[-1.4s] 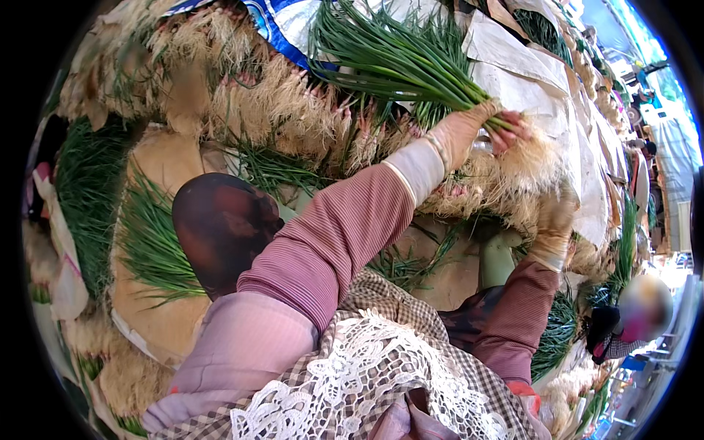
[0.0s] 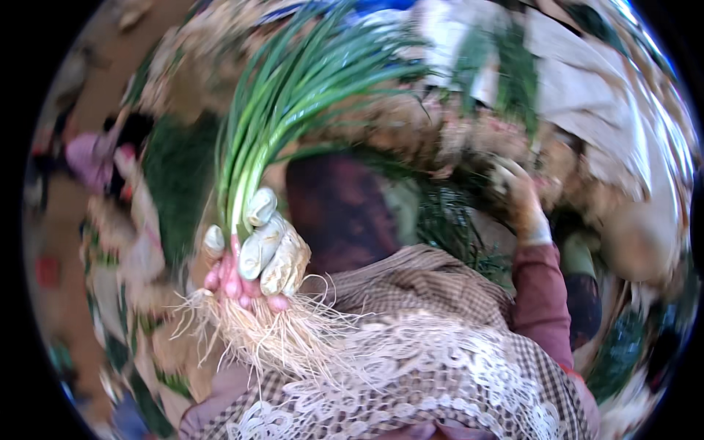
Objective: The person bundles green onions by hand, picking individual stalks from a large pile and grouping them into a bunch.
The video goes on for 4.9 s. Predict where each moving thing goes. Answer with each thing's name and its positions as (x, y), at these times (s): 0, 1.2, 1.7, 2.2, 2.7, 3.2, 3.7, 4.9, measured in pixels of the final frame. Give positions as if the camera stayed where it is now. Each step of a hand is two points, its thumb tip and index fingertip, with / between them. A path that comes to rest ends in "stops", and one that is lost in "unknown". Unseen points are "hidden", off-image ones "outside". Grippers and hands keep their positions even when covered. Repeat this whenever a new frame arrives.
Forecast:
bunch of green onions: (248, 181) (270, 238) hidden hidden hidden hidden hidden hidden
bunch of green onions: hidden hidden hidden hidden (457, 110) (399, 89) (394, 76) (439, 95)
left hand: (255, 189)/(303, 164) (279, 271)/(286, 273) (265, 94)/(268, 80) (447, 149)/(454, 152) (450, 158)/(459, 168) (428, 131)/(441, 141) (408, 106)/(425, 108) (459, 134)/(471, 130)
right hand: (499, 166)/(490, 161) (471, 260)/(477, 258) (464, 135)/(478, 132) (536, 127)/(534, 129) (458, 165)/(453, 163) (476, 125)/(472, 127) (443, 108)/(452, 114) (534, 152)/(544, 158)

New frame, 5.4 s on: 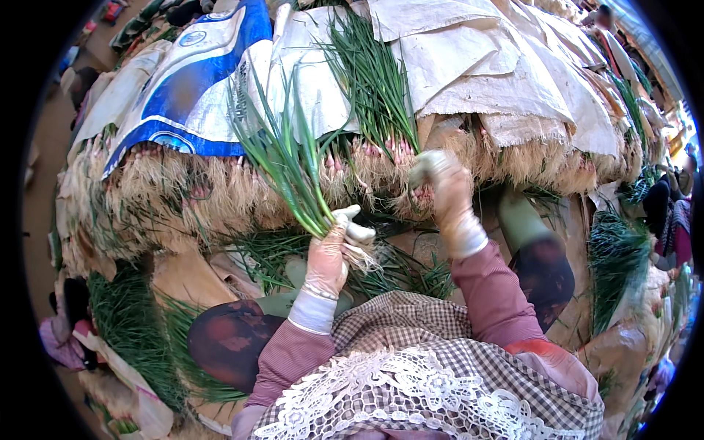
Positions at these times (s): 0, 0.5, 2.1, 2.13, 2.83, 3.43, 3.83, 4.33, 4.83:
bunch of green onions: (299, 181) (290, 184) (289, 180) (290, 182) (337, 182) (349, 185) (407, 198) (423, 195) (407, 192)
left hand: (341, 217)/(356, 210) (335, 223)/(353, 215) (338, 227)/(352, 225) (341, 226)/(355, 224) (375, 234)/(385, 236) (386, 235)/(394, 238) (407, 268)/(402, 264) (409, 274)/(399, 255) (403, 259)/(397, 249)
right hand: (426, 160)/(417, 164) (419, 165)/(417, 165) (391, 164)/(392, 162) (389, 170)/(394, 170) (372, 182)/(361, 185) (383, 225)/(378, 229) (354, 214)/(325, 230) (375, 220)/(345, 233) (392, 253)/(389, 245)

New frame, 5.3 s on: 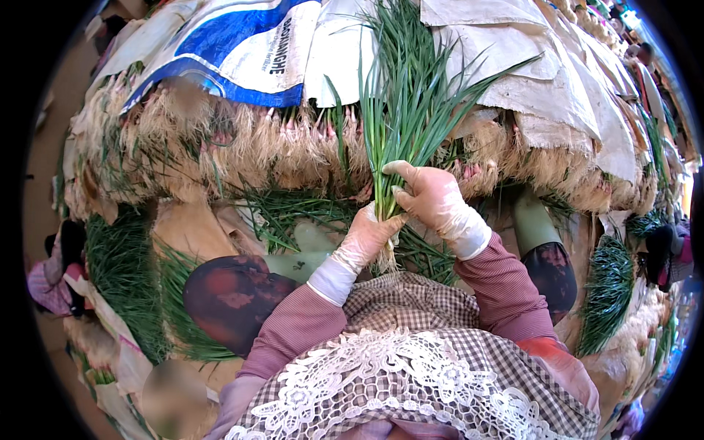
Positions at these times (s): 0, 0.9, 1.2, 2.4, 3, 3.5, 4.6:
bunch of green onions: (396, 143) (395, 145) (400, 145) (396, 139) (389, 146) (383, 144) (308, 123)
left hand: (408, 214)/(403, 206) (390, 205)/(394, 208) (391, 210)/(393, 211) (377, 198)/(384, 193) (390, 204)/(395, 203) (383, 203)/(390, 194) (362, 183)/(373, 179)
right hand: (400, 192)/(393, 171) (399, 201)/(393, 184) (392, 197)/(391, 186) (386, 174)/(394, 184) (381, 193)/(385, 184) (434, 244)/(434, 243) (430, 127)/(436, 125)

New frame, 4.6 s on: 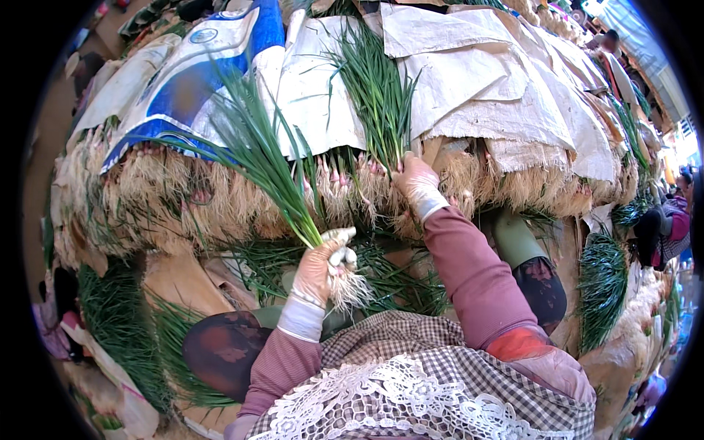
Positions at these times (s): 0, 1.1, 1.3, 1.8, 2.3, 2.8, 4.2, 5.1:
bunch of green onions: (280, 181) (290, 188) (285, 186) (278, 187) (283, 189) (287, 191) (277, 182) (264, 192)
left hand: (339, 236)/(349, 230) (334, 238)/(346, 238) (330, 234)/(344, 233) (324, 232)/(339, 231) (318, 237)/(329, 232) (322, 237)/(336, 233) (312, 235)/(324, 231) (303, 235)/(314, 229)
right hand: (401, 165)/(407, 162) (377, 209)/(389, 204) (404, 171)/(409, 167) (393, 193)/(399, 195) (372, 261)/(378, 254) (348, 238)/(359, 235) (395, 156)/(405, 151) (385, 215)/(380, 184)

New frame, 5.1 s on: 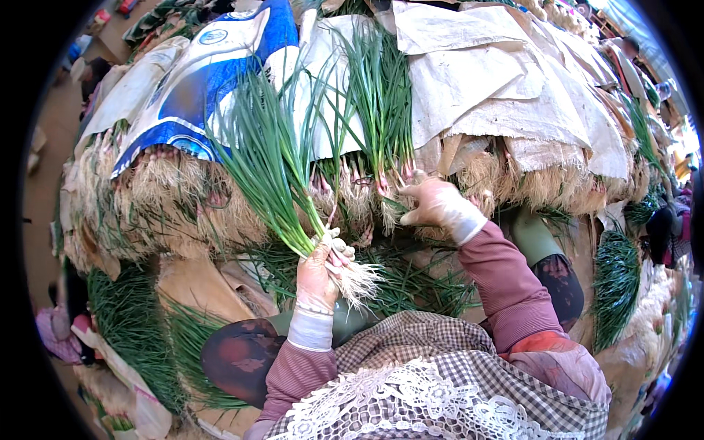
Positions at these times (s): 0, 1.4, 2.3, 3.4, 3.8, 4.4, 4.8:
bunch of green onions: (284, 192) (290, 189) (318, 195) (318, 197) (326, 196) stops
left hand: (326, 236)/(336, 230) (335, 236)/(346, 229) (356, 244)/(366, 240) (356, 240)/(367, 238) (358, 243)/(371, 239) stops
right hand: (407, 215)/(401, 183) (411, 185)/(411, 183) (399, 269)/(403, 260) (379, 265)/(380, 259) (373, 197)/(371, 207) (400, 185)/(408, 179) (388, 262)/(392, 260)

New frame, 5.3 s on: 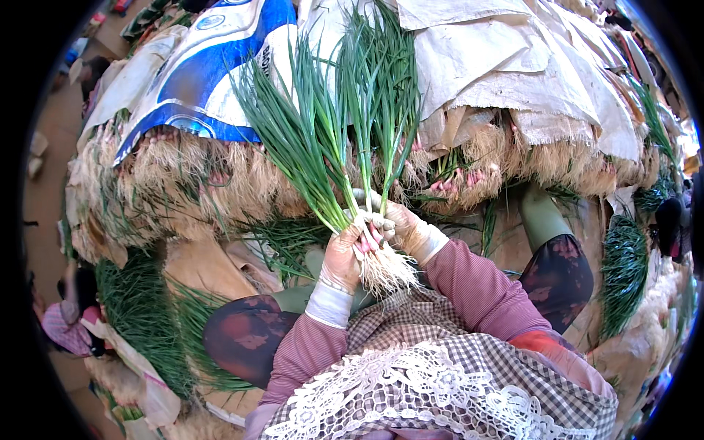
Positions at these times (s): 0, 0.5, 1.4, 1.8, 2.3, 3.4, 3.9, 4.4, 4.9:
bunch of green onions: (336, 165) (323, 163) (339, 166) (339, 171) (326, 172) (352, 139) (312, 153) (317, 169) (332, 173)
small handful of green onions: hidden hidden hidden hidden (398, 117) (233, 372) hidden hidden hidden
left hand: (355, 218)/(369, 215) (342, 212)/(353, 209) (369, 219)/(385, 216) (385, 224)/(394, 228) (380, 212)/(390, 212) (417, 181)/(414, 167) (370, 201)/(382, 202) (362, 208)/(378, 205) (365, 212)/(370, 228)
right hand: (363, 201)/(353, 201) (378, 238)/(378, 236) (384, 238)/(381, 244) (363, 210)/(358, 207) (403, 156)/(408, 159) (259, 133)/(257, 129) (413, 186)/(417, 179) (371, 236)/(371, 230) (369, 210)/(374, 205)

